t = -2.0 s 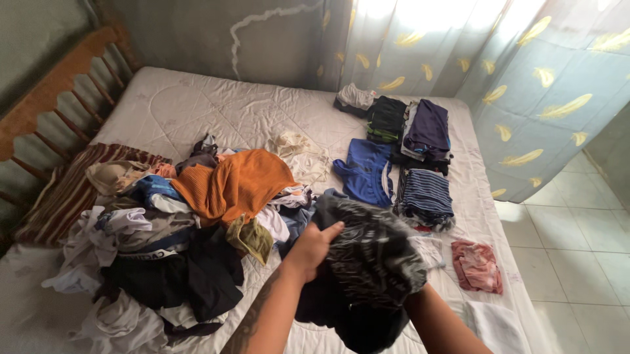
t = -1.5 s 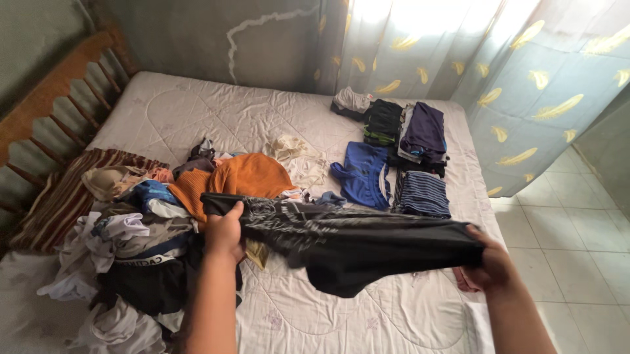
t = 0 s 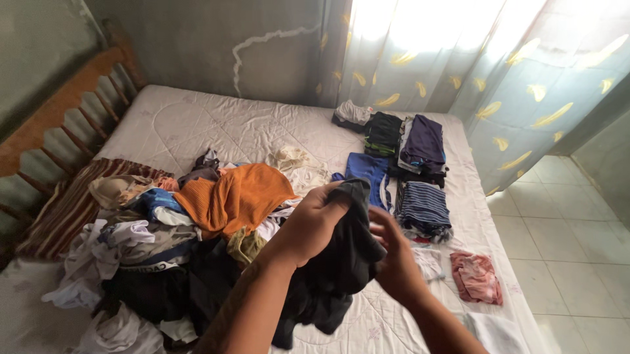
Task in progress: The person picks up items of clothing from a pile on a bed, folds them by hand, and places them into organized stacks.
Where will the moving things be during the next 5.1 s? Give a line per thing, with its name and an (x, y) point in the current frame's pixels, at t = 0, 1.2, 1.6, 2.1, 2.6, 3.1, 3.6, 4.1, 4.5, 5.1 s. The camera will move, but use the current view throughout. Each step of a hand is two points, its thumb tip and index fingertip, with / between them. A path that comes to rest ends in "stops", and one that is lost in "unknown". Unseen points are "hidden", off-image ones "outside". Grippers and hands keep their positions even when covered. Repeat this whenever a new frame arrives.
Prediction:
black printed T-shirt: (335, 261) (369, 265) (338, 220) (351, 226) (330, 212) (291, 209) (378, 276) (367, 296) (360, 296) (368, 316)
left hand: (353, 198)/(363, 201) (345, 190)/(354, 180) (272, 138)/(277, 129) (250, 158)/(238, 152) (194, 144)/(204, 141) (92, 68)/(99, 67) (430, 181)/(433, 172) (340, 334)/(339, 329) outside/(266, 352) outside
right hand: (357, 254)/(372, 212) (392, 221)/(393, 210) (456, 237)/(447, 226) (506, 213)/(499, 200) (503, 185)/(493, 178) (486, 273)/(481, 257) outside outside outside outside

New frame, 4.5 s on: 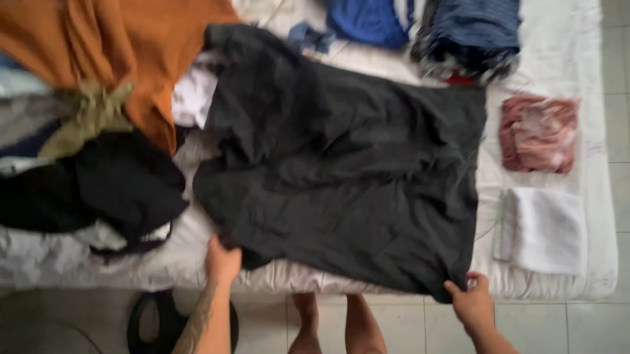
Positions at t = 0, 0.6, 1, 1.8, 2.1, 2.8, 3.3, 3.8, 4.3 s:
black printed T-shirt: (340, 172) (346, 198) (332, 185) (347, 139) (342, 137) (343, 182) (285, 170) (281, 175) (331, 229)
left hand: (236, 245)/(220, 233) (206, 313)/(211, 314) (180, 263)/(184, 259) (259, 64)/(238, 55) (238, 65)/(237, 66) (223, 179)/(212, 175) (212, 160)/(224, 169) (247, 174)/(233, 162) (279, 202)/(287, 194)
right hand: (446, 283)/(470, 276) (479, 306)/(493, 304) (498, 272)/(506, 267) (455, 97)/(463, 84) (472, 104)/(473, 102) (457, 196)/(460, 201) (248, 200)/(269, 159) (330, 177)/(343, 170) (409, 246)/(404, 226)

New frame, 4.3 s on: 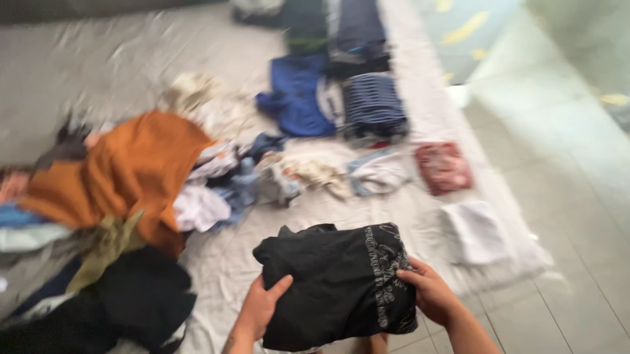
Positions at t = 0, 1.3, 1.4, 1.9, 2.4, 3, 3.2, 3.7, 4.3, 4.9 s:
black printed T-shirt: (337, 283) outside outside outside (525, 24) (393, 12) (353, 15) (335, 21) (335, 18) outside
left hand: (289, 277)/(291, 269) outside outside outside (520, 35)/(497, 44) (384, 32)/(375, 48) (348, 33)/(333, 55) (338, 29)/(318, 31) (337, 21)/(315, 21) (563, 21)/(558, 27)
right hand: (400, 272)/(390, 259) outside outside outside outside outside outside (330, 18)/(313, 8) (329, 13)/(311, 2) outside

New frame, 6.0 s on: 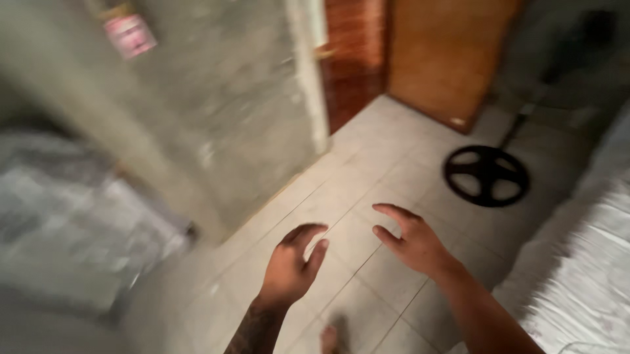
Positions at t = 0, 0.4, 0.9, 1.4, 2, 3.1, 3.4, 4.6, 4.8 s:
orange ribbed top: outside outside outside outside outside outside outside outside (601, 281)
left hand: (324, 241)/(323, 228) (436, 183)/(437, 183) (595, 150)/(595, 154) outside outside outside outside outside outside
right hand: (376, 231)/(378, 210) (495, 205)/(508, 191) outside outside outside outside outside outside outside

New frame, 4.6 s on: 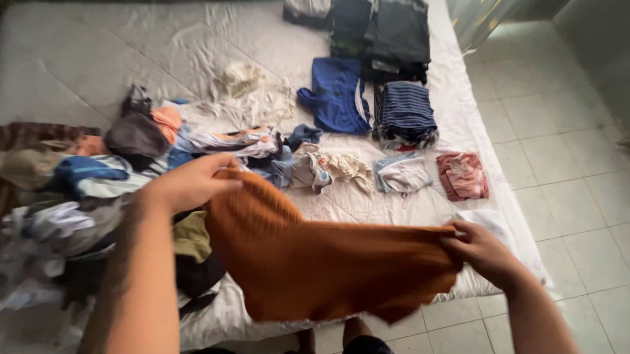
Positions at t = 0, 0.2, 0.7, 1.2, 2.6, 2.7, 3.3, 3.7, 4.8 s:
orange ribbed top: (330, 261) (339, 243) (343, 242) (349, 245) (351, 233) (338, 231) (327, 237) (361, 202) (416, 91)
left hand: (241, 187)/(240, 182) (289, 164)/(283, 157) (279, 216)/(282, 210) (291, 290)/(284, 290) (306, 231)/(302, 229) (301, 225)/(302, 228) (313, 233)/(303, 231) (376, 211)/(375, 207) (387, 150)/(387, 145)
right hand: (442, 243)/(439, 242) (427, 211)/(424, 210) (409, 221)/(411, 215) (401, 289)/(413, 286) (391, 223)/(394, 201) (360, 226)/(362, 198) (344, 244)/(345, 237) (392, 195)/(377, 197) (420, 129)/(415, 128)

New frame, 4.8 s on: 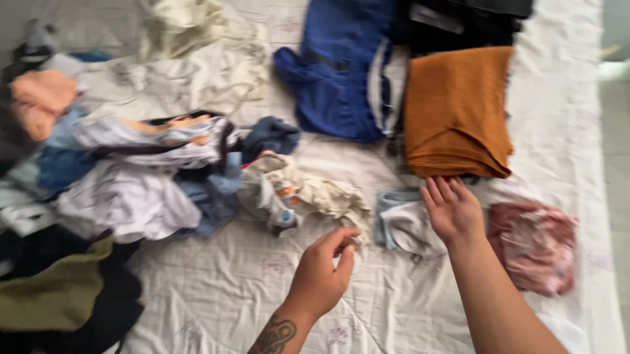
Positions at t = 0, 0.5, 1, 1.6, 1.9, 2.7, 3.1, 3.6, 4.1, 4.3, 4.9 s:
light blue boxer briefs: (215, 195) (215, 195) (239, 172) (202, 259) (225, 271) (286, 295) (296, 292) (292, 321) (265, 346) (268, 350) (426, 326)
left hand: (352, 247)/(357, 231) (274, 243)/(278, 235) (222, 203)/(212, 188) (107, 289)/(102, 271) (88, 291)/(75, 289) outside/(196, 350) (170, 330)/(180, 304) outside/(243, 333) (224, 325)/(273, 312) (228, 320)/(287, 319) (352, 285)/(391, 293)
right hand: (453, 182)/(447, 174) (344, 256)/(342, 243) (282, 274)/(284, 260) (160, 293)/(162, 260) (218, 280)/(220, 267) (331, 352)/(337, 329) (357, 335)/(353, 324) outside/(222, 343) outside outside/(278, 348) (447, 346)/(454, 324)

